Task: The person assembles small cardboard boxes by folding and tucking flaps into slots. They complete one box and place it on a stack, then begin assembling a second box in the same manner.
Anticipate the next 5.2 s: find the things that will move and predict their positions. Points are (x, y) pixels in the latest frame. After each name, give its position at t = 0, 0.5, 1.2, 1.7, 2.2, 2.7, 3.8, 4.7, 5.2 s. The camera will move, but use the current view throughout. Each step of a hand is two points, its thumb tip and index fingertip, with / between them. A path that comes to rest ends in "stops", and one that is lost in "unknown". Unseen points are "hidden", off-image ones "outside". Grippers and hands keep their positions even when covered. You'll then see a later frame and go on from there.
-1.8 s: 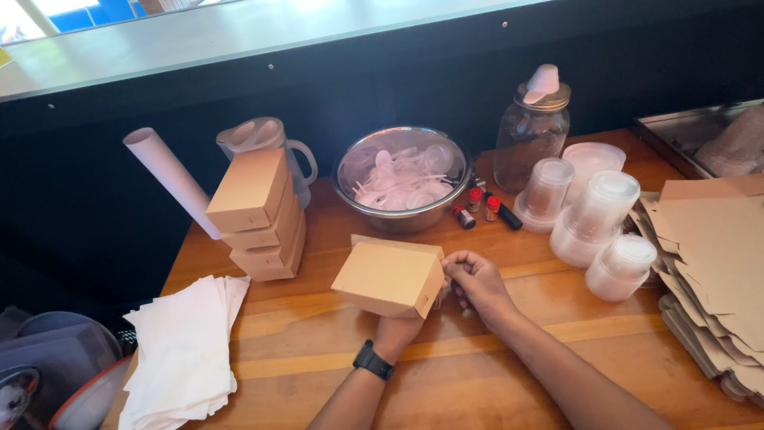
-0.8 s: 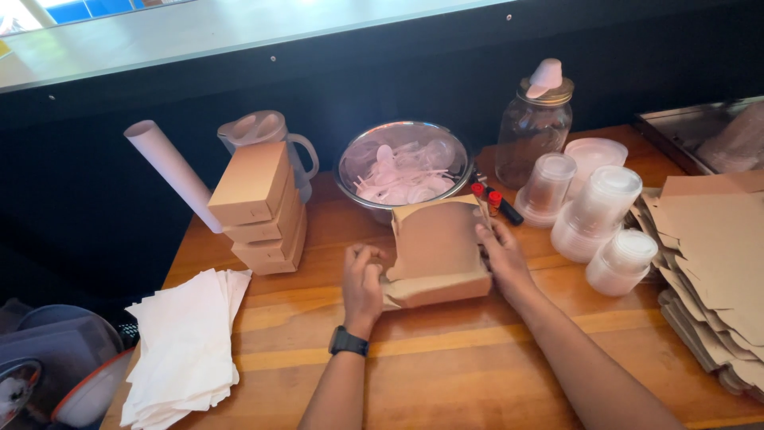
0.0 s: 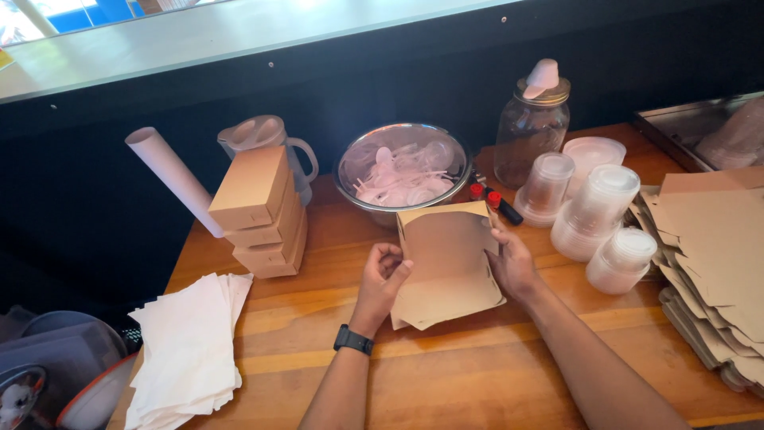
small brown cardboard box: (445, 265) (425, 244) (459, 225) (469, 254) (482, 250) (468, 246) (395, 275) (408, 290) (408, 294)
left hand: (409, 262)/(396, 250) (390, 252)/(380, 241) (435, 280)/(434, 252) (450, 287)/(451, 279) (447, 283)/(448, 282) (452, 290)/(454, 286) (436, 286)/(441, 278) (430, 285)/(424, 281) (426, 282)/(420, 276)
right hand: (485, 242)/(492, 212) (433, 318)/(435, 276) (458, 276)/(447, 267) (459, 280)/(444, 286) (443, 277)/(439, 266) (461, 290)/(441, 286) (451, 284)/(442, 262) (445, 266)/(454, 255) (448, 265)/(459, 252)

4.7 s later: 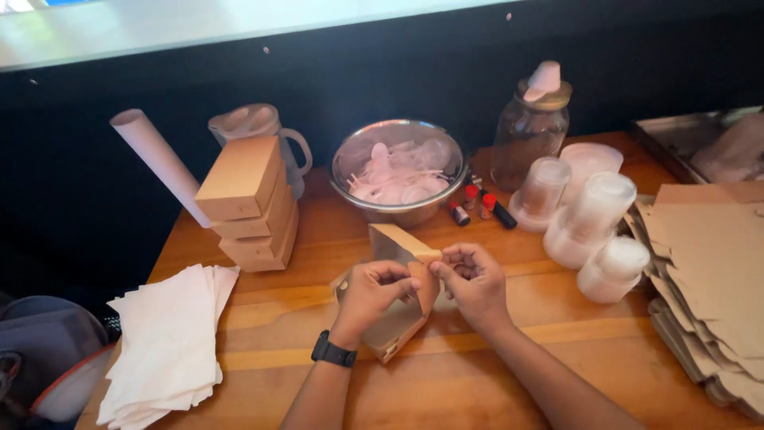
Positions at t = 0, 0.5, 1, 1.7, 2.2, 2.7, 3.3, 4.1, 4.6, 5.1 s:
small brown cardboard box: (396, 287) (396, 291) (393, 286) (378, 281) (393, 277) (398, 242) (404, 190) (413, 213) (415, 218) (422, 233)
left hand: (419, 282)/(413, 278) (415, 279)/(409, 273) (414, 279)/(410, 267) (427, 292)/(427, 279) (413, 264)/(410, 253) (409, 204)/(401, 200) (404, 189)/(411, 174) (400, 182)/(410, 187) (396, 188)/(397, 172) (423, 204)/(420, 213)
right hand: (435, 264)/(445, 253) (438, 263)/(450, 250) (436, 266)/(439, 256) (432, 281)/(435, 261) (442, 272)/(445, 264) (411, 254)/(429, 210) (449, 204)/(444, 189) (422, 245)/(450, 200) (452, 231)/(429, 204) (450, 209)/(448, 196)

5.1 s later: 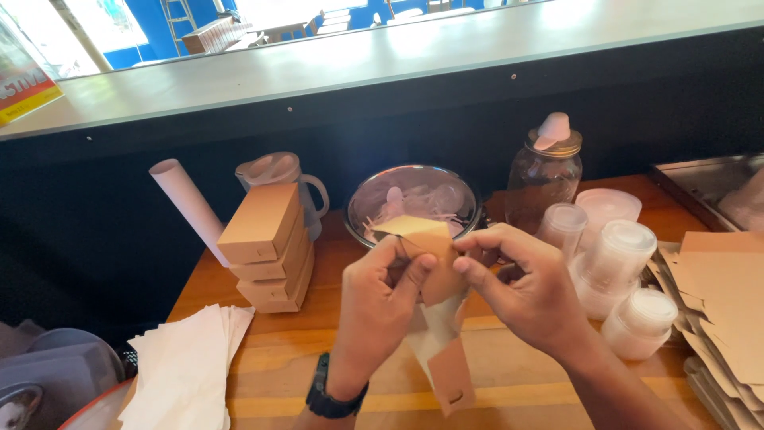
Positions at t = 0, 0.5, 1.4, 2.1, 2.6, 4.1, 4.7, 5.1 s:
small brown cardboard box: (432, 287) (423, 263) (423, 259) (417, 278) (424, 276) (433, 268) (472, 233) (438, 268)
left hand: (432, 258)/(430, 266) (429, 257)/(424, 245) (434, 269)/(430, 259) (431, 273)/(422, 267) (435, 273)/(429, 266) (437, 286)/(444, 275) (418, 270)/(436, 275) (374, 290)/(370, 257)
right hand: (460, 263)/(457, 250) (457, 271)/(458, 279) (440, 309)/(458, 271) (456, 283)/(462, 282) (462, 260)/(475, 270) (477, 255)/(472, 260) (547, 192)/(519, 181) (493, 277)/(497, 236)

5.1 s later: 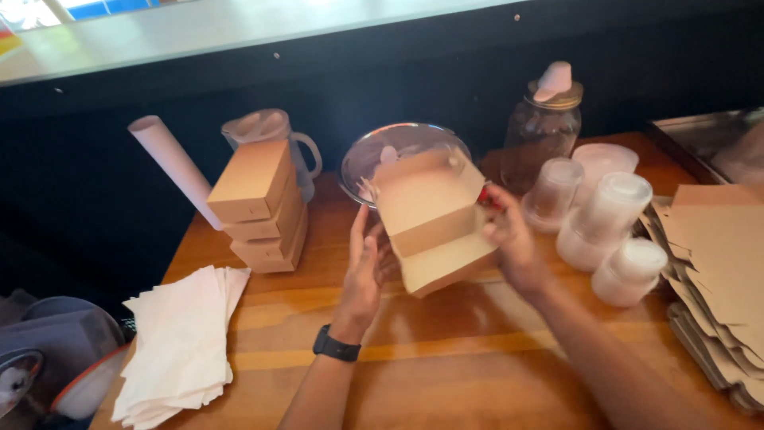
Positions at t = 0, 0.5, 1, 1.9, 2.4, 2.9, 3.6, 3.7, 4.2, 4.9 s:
small brown cardboard box: (432, 221) (423, 248) (447, 261) (434, 256) (439, 266) (435, 258) (428, 264) (427, 264) (434, 258) (320, 307)
left hand: (369, 241)/(364, 211) (364, 255)/(379, 228) (402, 277)/(402, 240) (392, 256)/(402, 242) (423, 284)/(410, 245) (432, 291)/(415, 238) (441, 291)/(401, 227) (438, 291)/(392, 228) (428, 306)/(422, 246) (331, 351)/(303, 317)
right hand: (487, 228)/(491, 189) (450, 278)/(475, 211) (484, 252)/(484, 231) (478, 252)/(491, 220) (472, 260)/(465, 242) (455, 286)/(464, 236) (458, 319)/(443, 244) (469, 320)/(444, 243) (476, 269)/(469, 236) (454, 265)/(452, 244)

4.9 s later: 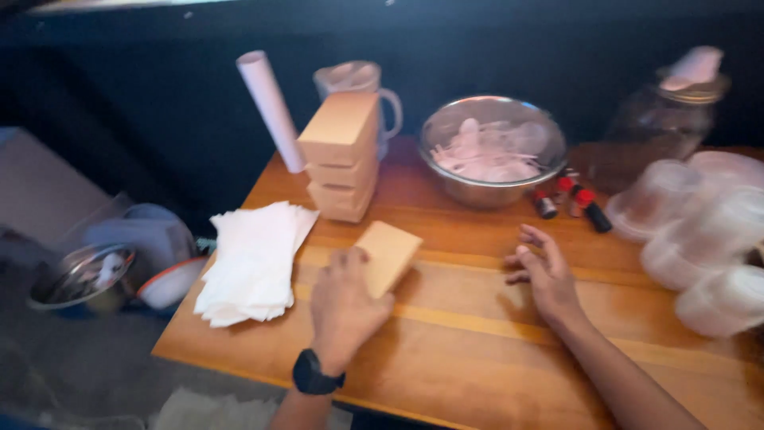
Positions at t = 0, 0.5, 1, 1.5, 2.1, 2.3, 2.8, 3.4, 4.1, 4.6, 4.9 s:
small brown cardboard box: (382, 259) (331, 240) (322, 246) stops
brown cardboard box blank: outside outside outside outside outside outside (507, 332) (497, 336) stops
left hand: (387, 301)/(366, 264) (343, 269)/(317, 246) (446, 298)/(444, 270) (489, 288)/(488, 255) (485, 288)/(488, 269) (487, 281)/(527, 267) (473, 274)/(457, 230) (440, 246)/(446, 252) (456, 252)/(456, 251) stops
right hand: (523, 249)/(524, 229) (507, 264)/(511, 241) (515, 352)/(517, 353) outside outside outside (502, 255)/(492, 261) (472, 256)/(471, 250) (466, 258)/(464, 256) stops

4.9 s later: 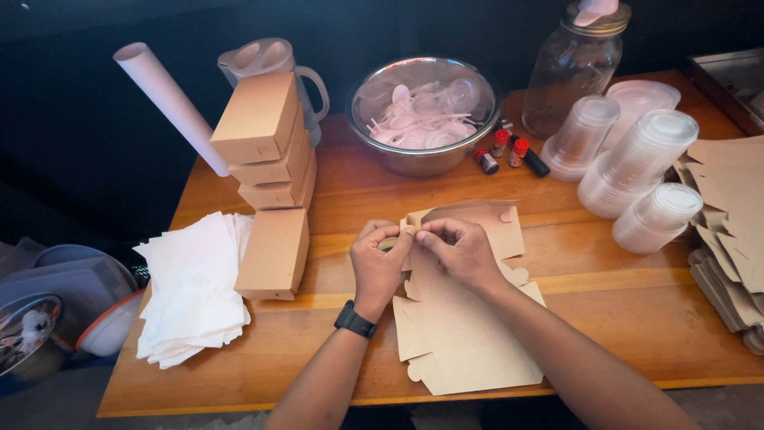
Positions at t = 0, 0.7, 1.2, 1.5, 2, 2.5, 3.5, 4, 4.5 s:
brown cardboard box blank: (466, 300) (467, 301) (466, 307) (467, 303) (465, 303) (444, 286) (457, 231) (450, 184) (444, 172)
left hand: (408, 230)/(410, 231) (408, 226)/(418, 231) (424, 241)/(438, 228) (415, 237)/(429, 222) (418, 233)/(421, 216) (374, 218)/(386, 210) (444, 116)/(457, 138) (474, 126)/(474, 137) (472, 133)/(469, 127)
right hand: (422, 235)/(420, 232) (426, 230)/(424, 225) (423, 246)/(433, 278) (428, 237)/(425, 246) (417, 242)/(406, 242) (489, 199)/(496, 167) (477, 141)/(473, 123) (494, 130)/(501, 105) (483, 135)/(486, 104)

